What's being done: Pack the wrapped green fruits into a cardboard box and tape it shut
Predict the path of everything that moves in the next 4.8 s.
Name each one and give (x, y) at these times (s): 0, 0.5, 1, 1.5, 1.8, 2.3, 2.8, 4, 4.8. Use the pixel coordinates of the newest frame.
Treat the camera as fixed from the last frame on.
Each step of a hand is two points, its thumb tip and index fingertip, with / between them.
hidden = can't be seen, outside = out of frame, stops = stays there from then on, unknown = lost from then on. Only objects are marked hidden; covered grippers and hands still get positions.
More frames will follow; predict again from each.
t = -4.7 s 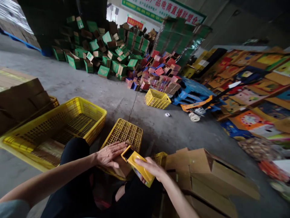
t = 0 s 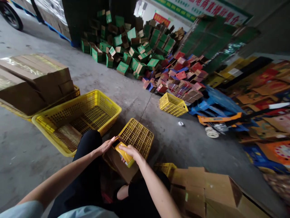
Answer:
small brown cardboard box: (121, 161) (123, 160) (124, 162) (125, 167) (126, 166) (127, 166) (126, 167) (124, 162) (124, 161)
yellow tape dispenser: (124, 152) (125, 153) (128, 159) (131, 167) (133, 169) (134, 168) (137, 176) (137, 176) (138, 181)
left hand: (115, 137)/(118, 137) (116, 146)/(118, 138) (115, 158)/(118, 139) (117, 173)/(124, 152) (116, 173)/(124, 152) (118, 169)/(127, 151) (117, 171)/(128, 154) (120, 169)/(130, 155) (120, 178)/(132, 160)
right hand: (120, 146)/(120, 154) (121, 148)/(122, 156) (125, 154)/(127, 164) (128, 160)/(130, 171) (130, 163)/(132, 173) (132, 162)/(133, 170) (134, 168)/(134, 177) (135, 169)/(135, 175) (136, 173)/(137, 184)

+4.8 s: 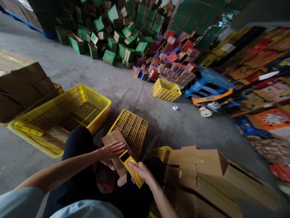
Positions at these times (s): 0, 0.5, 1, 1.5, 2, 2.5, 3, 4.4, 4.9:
small brown cardboard box: (118, 152) (119, 152) (118, 146) (118, 146) (118, 146) (119, 146) (118, 142) (120, 144) (122, 150)
yellow tape dispenser: (132, 168) (135, 172) (134, 165) (138, 170) (137, 171) (139, 174) (138, 171) (138, 174) (141, 172)
left hand: (115, 168)/(126, 150) (116, 168)/(126, 150) (118, 163)/(126, 147) (118, 166)/(127, 149) (121, 173)/(131, 154) (121, 171)/(130, 153) (121, 172)/(131, 154) (117, 130)/(115, 121) unknown
right hand: (129, 162)/(131, 171) (132, 164)/(133, 173) (132, 159)/(132, 167) (135, 162)/(136, 170) (136, 164)/(137, 172) (137, 166)/(138, 173) (136, 164)/(136, 172) (136, 166)/(135, 175) unknown

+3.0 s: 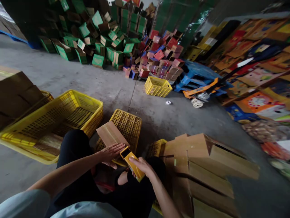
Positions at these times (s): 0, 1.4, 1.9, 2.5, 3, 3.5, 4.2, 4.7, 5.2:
small brown cardboard box: (112, 140) (115, 141) (117, 146) (119, 153) (112, 150) (114, 150) (118, 150) (119, 149) (120, 146)
yellow tape dispenser: (133, 163) (134, 167) (136, 164) (138, 159) (132, 153) (135, 161) (141, 167) stops
left hand: (117, 167)/(126, 150) (110, 128)/(107, 120) unknown

